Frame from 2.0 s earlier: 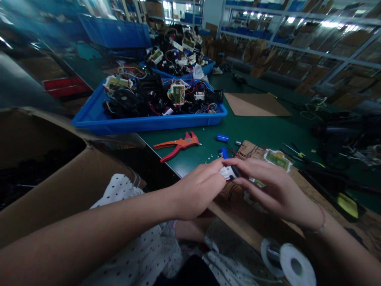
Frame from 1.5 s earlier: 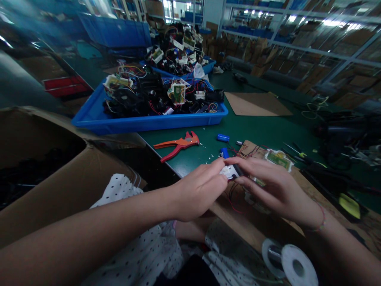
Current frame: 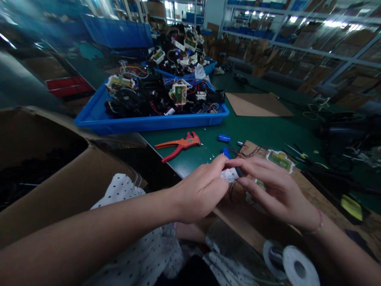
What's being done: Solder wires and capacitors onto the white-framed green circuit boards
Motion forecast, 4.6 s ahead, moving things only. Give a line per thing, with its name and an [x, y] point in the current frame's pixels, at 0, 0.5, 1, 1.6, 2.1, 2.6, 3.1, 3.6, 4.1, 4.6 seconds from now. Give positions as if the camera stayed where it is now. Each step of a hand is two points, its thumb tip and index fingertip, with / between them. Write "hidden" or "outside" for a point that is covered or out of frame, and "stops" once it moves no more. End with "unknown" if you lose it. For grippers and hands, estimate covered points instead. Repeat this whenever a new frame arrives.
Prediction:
left hand: [229, 176]/[238, 174] [229, 176]/[235, 185] [231, 169]/[231, 178] [222, 175]/[229, 180] [225, 174]/[233, 180] [230, 177]/[232, 182] [225, 175]/[229, 184] [226, 176]/[232, 186] [227, 184]/[227, 191] [222, 180]/[234, 185]

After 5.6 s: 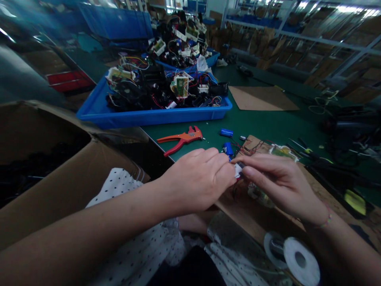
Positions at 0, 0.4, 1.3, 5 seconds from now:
small white-labelled red and black packet: [237, 171] [234, 172] [233, 177] hidden
left hand: [232, 179]/[224, 179] [224, 161]/[220, 170] [211, 146]/[204, 157] [199, 145]/[195, 146]

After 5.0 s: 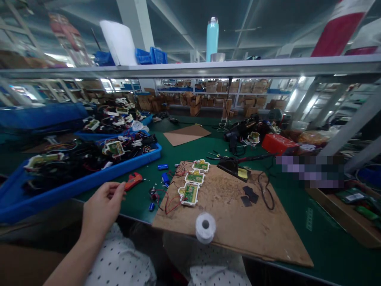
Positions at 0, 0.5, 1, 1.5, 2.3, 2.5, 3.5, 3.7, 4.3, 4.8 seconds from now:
left hand: [126, 185]/[124, 187] [156, 153]/[155, 149] [154, 150]/[160, 151] [164, 152]/[165, 155] [162, 151]/[163, 157] [162, 152]/[164, 156] [154, 164]/[151, 150] [152, 165]/[150, 162] [150, 164]/[147, 163] [148, 166]/[146, 163]

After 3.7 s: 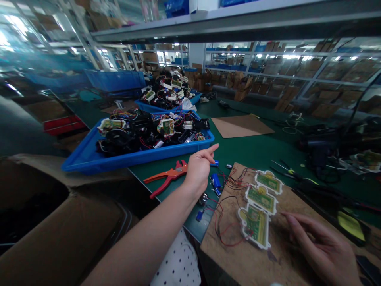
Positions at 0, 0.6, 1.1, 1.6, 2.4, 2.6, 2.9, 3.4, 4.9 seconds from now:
right hand: [288, 226]/[283, 216] [288, 225]/[283, 217] [289, 227]/[284, 219] [290, 226]/[285, 218] [307, 222]/[315, 208] [310, 221]/[329, 241] [310, 218]/[330, 241] [324, 224]/[347, 251] [313, 218]/[318, 241]

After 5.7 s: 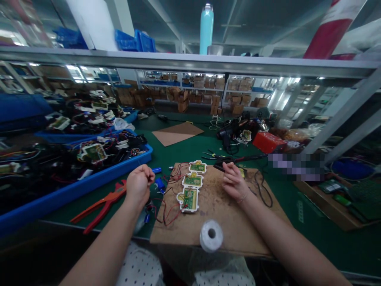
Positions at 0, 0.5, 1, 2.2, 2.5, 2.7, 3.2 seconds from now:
left hand: [149, 160]/[153, 162] [145, 163]/[148, 162] [147, 164]/[149, 163] [120, 162]/[145, 152] [133, 160]/[153, 152] [132, 160]/[151, 153] [131, 160]/[150, 153]
right hand: [232, 163]/[230, 170] [228, 166]/[226, 171] [225, 165]/[222, 169] [219, 168]/[219, 171] [216, 173]/[220, 155] [217, 173]/[220, 155] [220, 168]/[225, 172]

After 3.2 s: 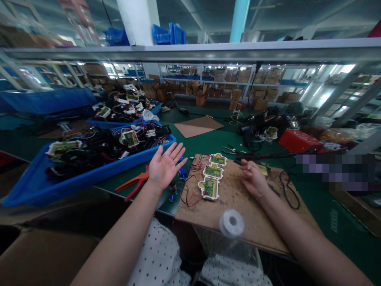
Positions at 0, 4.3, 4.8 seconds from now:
right hand: [243, 163]/[247, 167] [234, 173]/[245, 173] [235, 167]/[245, 170]

